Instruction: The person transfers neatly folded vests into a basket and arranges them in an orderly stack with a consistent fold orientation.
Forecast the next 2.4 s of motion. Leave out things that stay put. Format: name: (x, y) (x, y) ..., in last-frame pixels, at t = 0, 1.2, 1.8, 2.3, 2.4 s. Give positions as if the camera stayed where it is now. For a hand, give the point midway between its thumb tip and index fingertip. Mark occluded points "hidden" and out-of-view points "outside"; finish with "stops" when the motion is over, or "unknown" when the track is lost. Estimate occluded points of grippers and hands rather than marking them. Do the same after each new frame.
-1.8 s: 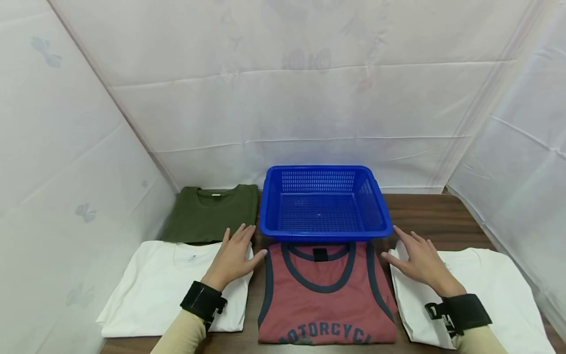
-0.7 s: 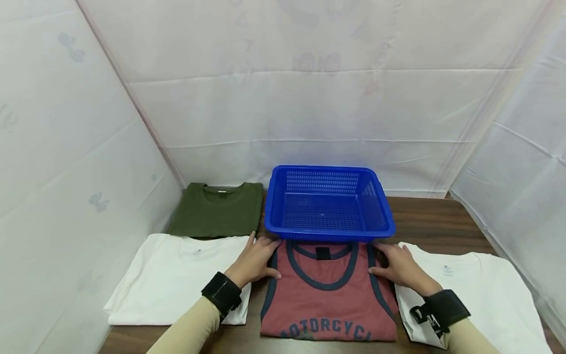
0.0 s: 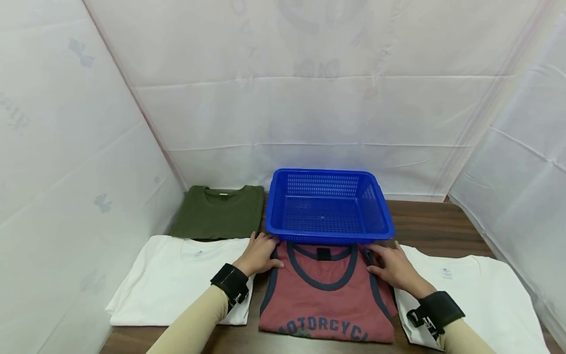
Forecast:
red vest with dark trim: (327, 294) (327, 291) (327, 278) (328, 252) (329, 248)
left hand: (277, 254) (261, 255) (265, 249) (263, 230) (263, 223)
right hand: (360, 258) (374, 263) (385, 257) (392, 237) (394, 230)

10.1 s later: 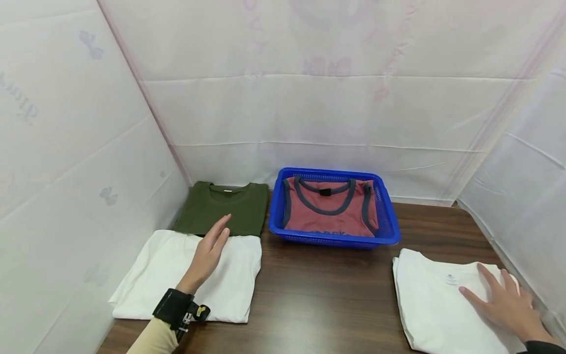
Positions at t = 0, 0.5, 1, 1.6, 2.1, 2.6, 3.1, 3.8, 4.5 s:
folded white shirt: (464, 307) (464, 307) (464, 307) (464, 307) (464, 307) (464, 307) (464, 307) (464, 307) (342, 296)
left hand: (220, 224) (223, 227) (226, 228) (226, 229) (232, 232) (249, 239) (277, 249) (287, 260) (291, 262)
right hand: (469, 276) (458, 275) (445, 274) (426, 274) (408, 271) (394, 270) (383, 267) (369, 265) (363, 267)

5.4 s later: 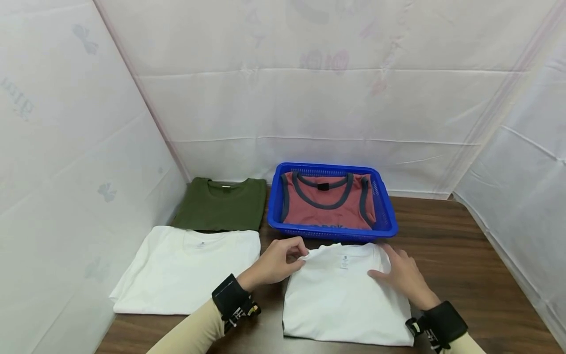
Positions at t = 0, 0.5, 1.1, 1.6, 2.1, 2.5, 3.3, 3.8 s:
folded white shirt: (345, 293) (349, 300) (351, 306) (342, 303) (340, 298) (338, 287) (349, 291) (348, 277)
left hand: (299, 262) (298, 265) (296, 262) (288, 254) (283, 250) (276, 240) (272, 231) (269, 221)
right hand: (369, 260) (374, 259) (379, 266) (387, 269) (392, 260) (395, 246) (396, 242) (395, 231)

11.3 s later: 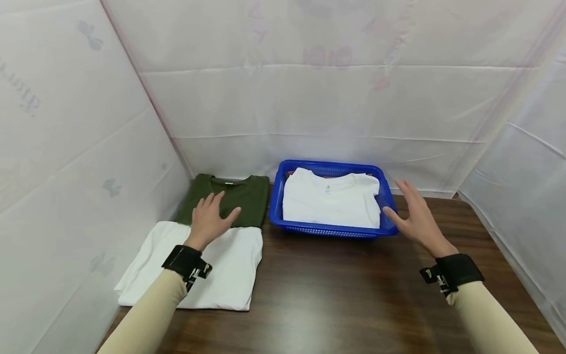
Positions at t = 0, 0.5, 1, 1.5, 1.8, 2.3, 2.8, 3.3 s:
folded white shirt: (195, 265) (195, 265) (196, 265) (199, 267) (204, 269) (219, 271) (227, 272) (227, 272)
left hand: (222, 201) (209, 226) (212, 240) (215, 240) (221, 242) (235, 244) (233, 239) (191, 234)

